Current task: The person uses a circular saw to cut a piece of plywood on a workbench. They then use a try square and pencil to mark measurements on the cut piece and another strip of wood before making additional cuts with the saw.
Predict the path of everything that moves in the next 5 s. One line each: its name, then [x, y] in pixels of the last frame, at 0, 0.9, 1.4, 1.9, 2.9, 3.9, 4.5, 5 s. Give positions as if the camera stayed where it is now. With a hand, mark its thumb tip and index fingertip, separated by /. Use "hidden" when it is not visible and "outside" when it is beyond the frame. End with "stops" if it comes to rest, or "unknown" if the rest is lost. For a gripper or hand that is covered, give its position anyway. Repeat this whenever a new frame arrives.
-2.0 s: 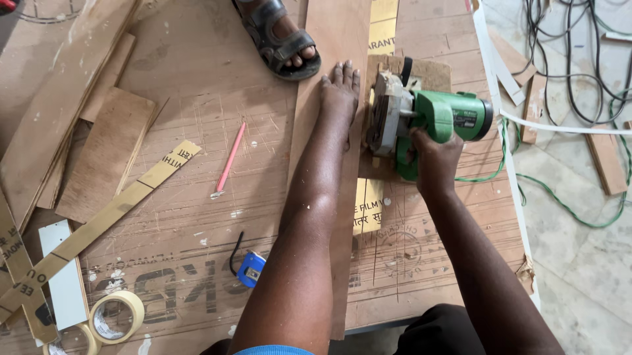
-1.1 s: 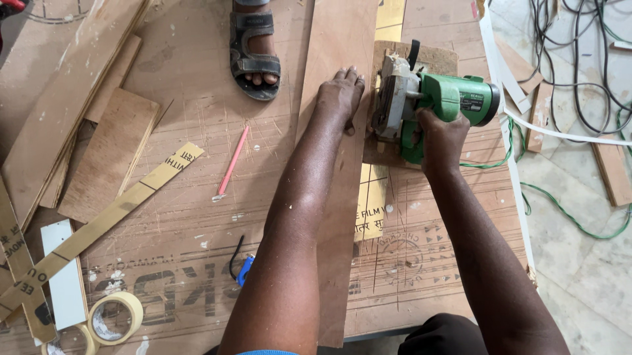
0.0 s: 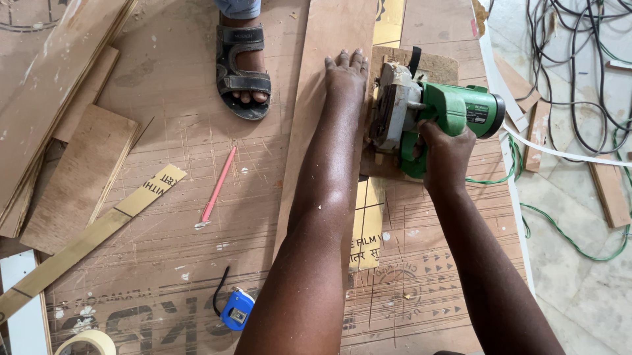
green circular saw: [431, 112] [426, 100] [430, 92] [435, 73] [421, 56] [423, 35] [421, 21] [415, 17]
long plywood plank with clipped corners: [328, 158] [328, 151] [330, 147] [331, 142] [330, 138] [331, 132] stops
left hand: [347, 102]/[365, 55] [345, 107]/[365, 56] [341, 98]/[366, 59] [341, 79]/[367, 50] [345, 56]/[358, 36] [348, 67]/[361, 38] [349, 67]/[359, 38] [349, 69]/[356, 42]
right hand: [422, 124]/[425, 126] [422, 108]/[424, 108] [423, 97]/[425, 97] [431, 75]/[434, 73] [420, 56]/[422, 53] [425, 32]/[428, 30] [425, 16]/[428, 12] [420, 8]/[423, 8]

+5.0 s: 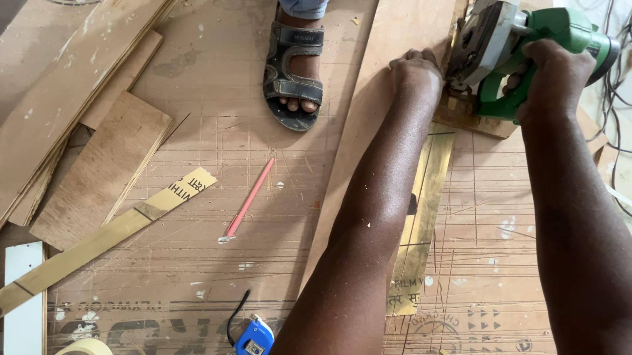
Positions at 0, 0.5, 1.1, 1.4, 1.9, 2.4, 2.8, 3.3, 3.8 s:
green circular saw: [521, 57] [524, 53] [575, 53] [591, 48] [571, 24] [545, 17] [537, 16] [523, 12] [507, 16]
long plywood plank with clipped corners: [383, 158] [382, 159] [368, 159] [372, 163] [377, 158] [382, 154] [381, 155] [384, 153] [386, 148]
left hand: [415, 97]/[428, 67] [415, 99]/[425, 72] [412, 116]/[426, 55] [420, 106]/[434, 51] [428, 106]/[436, 55] [432, 102]/[437, 50] [430, 101]/[438, 54] [430, 104]/[436, 56] [432, 92]/[438, 52]
right hand: [532, 49]/[535, 48] [531, 47]/[531, 45] [531, 59]/[534, 55] [534, 61]/[538, 57] [533, 42]/[535, 37] [543, 28]/[549, 22] [542, 21]/[550, 14] [544, 7]/[546, 4] outside

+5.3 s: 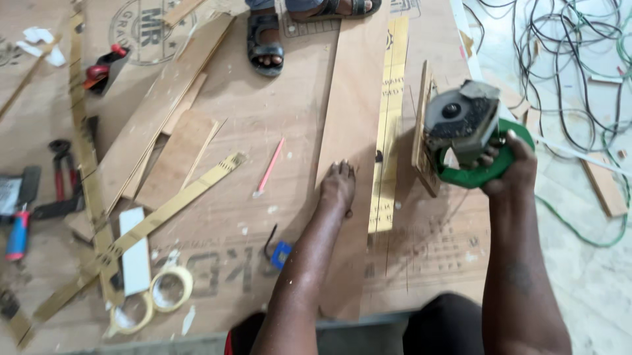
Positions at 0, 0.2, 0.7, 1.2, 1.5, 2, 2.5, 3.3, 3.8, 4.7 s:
green circular saw: [464, 130] [491, 162] [514, 219] [517, 219] [524, 221] stops
long plywood plank with clipped corners: [350, 143] [362, 152] [367, 209] [364, 239] [362, 247] [360, 234] [353, 234] [306, 304] [306, 304] [320, 205]
narrow gold laminate strip with white face: [392, 123] [392, 123] [392, 123] [392, 123] [392, 123] [392, 123] [412, 119] [361, 159] [174, 167] [174, 167]
wide gold laminate strip with logo: hidden hidden hidden hidden hidden hidden [398, 182] [398, 182] [373, 168] [379, 158]
left hand: [345, 215]/[349, 165] [337, 235]/[347, 180] [335, 232]/[349, 195] [335, 250]/[345, 196] [335, 252]/[346, 195] [342, 233]/[352, 198] [346, 225]/[354, 197] [323, 232]/[322, 217] [233, 244]/[214, 221] [281, 196]/[277, 177]
right hand: [511, 134]/[498, 140] [532, 186]/[522, 182] [502, 241]/[500, 236] [498, 247]/[492, 239] [475, 266]/[467, 261] [390, 216]/[412, 218] [391, 206]/[395, 211] [291, 276]/[290, 275] [359, 252]/[375, 237] [344, 227]/[362, 212]

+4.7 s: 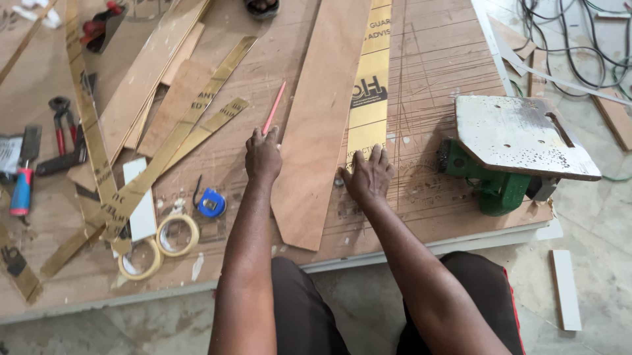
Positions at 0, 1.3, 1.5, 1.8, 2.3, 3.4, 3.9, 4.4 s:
long plywood plank with clipped corners: [320, 118] [302, 115] [303, 115] [296, 108] [286, 95] [250, 80] [248, 89] [248, 89]
narrow gold laminate strip with white face: [183, 130] [183, 130] [183, 130] [183, 130] [183, 130] [183, 130] [176, 134] [167, 162]
wide gold laminate strip with logo: [370, 89] [364, 83] [364, 83] [353, 83] [350, 74] [308, 63] [292, 57] [314, 87]
narrow gold laminate strip: [146, 179] [146, 179] [146, 179] [146, 179] [146, 179] [146, 179] [146, 179] [114, 206]
left hand: [279, 147]/[275, 128] [334, 177]/[322, 150] [331, 176]/[319, 151] [328, 174]/[316, 151] [314, 170]/[305, 150] [263, 140]/[258, 124] [157, 150]/[150, 141] [156, 187]/[141, 165]
right hand: [340, 171]/[357, 157] [356, 162]/[398, 141] [355, 161]/[398, 143] [353, 161]/[397, 145] [361, 169]/[398, 155] [334, 175]/[349, 122] [334, 177]/[345, 125] [333, 169]/[345, 124]

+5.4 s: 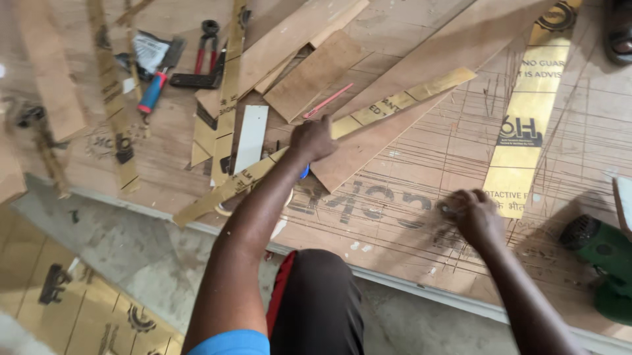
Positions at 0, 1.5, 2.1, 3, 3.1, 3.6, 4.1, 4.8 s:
long plywood plank with clipped corners: [415, 84] [494, 136] [508, 126] [503, 109] stops
narrow gold laminate strip with white face: [341, 128] [346, 75] [438, 159] [434, 160] [424, 146] [389, 133] stops
narrow gold laminate strip: [291, 158] [305, 100] [374, 152] [373, 147] [364, 133] [308, 138] stops
short plywood offcut: [313, 76] [354, 91] [473, 176] [462, 176] [459, 173] [450, 169] stops
black try square: [202, 79] [202, 79] [202, 79] [202, 79] [202, 79] [202, 79] [213, 81] [266, 68]
left hand: [330, 140]/[323, 123] [314, 124]/[311, 74] [404, 176]/[437, 147] [408, 172]/[430, 142] [400, 157]/[414, 131] [274, 93]/[258, 58] [212, 86]/[216, 79] [275, 129]/[274, 110]
right hand: [447, 218]/[462, 192] [457, 232]/[478, 207] [457, 240]/[479, 227] [479, 218]/[494, 213] [483, 224]/[495, 220] [479, 230]/[492, 237] [479, 234]/[490, 234] [430, 190]/[424, 180]

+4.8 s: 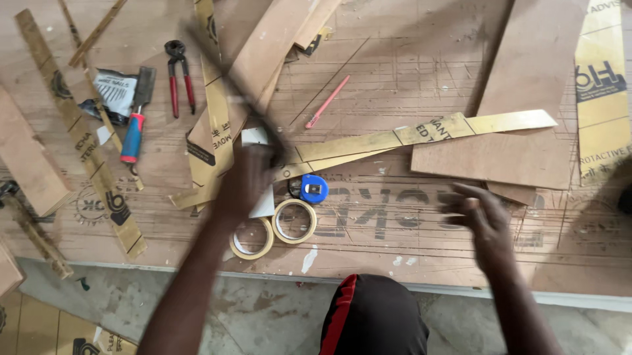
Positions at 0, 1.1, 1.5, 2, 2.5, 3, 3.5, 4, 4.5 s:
narrow gold laminate strip with white face: [405, 136] [405, 136] [387, 139] [374, 170] [386, 175] [406, 171] [404, 179] [376, 172] [369, 184]
pink pencil: [327, 102] [380, 94] [408, 125] [397, 141] [436, 146] [501, 154] [522, 187] [543, 231] [546, 242]
black try square: [252, 113] [561, 227] [541, 227] [550, 233] [549, 251] [549, 203] [557, 189] [541, 196] [558, 216]
left hand: [276, 172]/[269, 151] [383, 117]/[373, 108] [406, 142]/[394, 128] [394, 152]/[387, 151] [435, 152]/[427, 142] [503, 178]/[493, 173] [543, 181]/[528, 188] [499, 205]/[506, 164] [468, 226]/[489, 183]
right hand: [469, 202]/[455, 188] [549, 255]/[576, 256] [510, 239]/[546, 230] [518, 247]/[550, 241] [531, 258]/[552, 250] [559, 212]/[554, 210] [530, 225]/[549, 200] [511, 238]/[530, 240] [523, 257]/[524, 251]

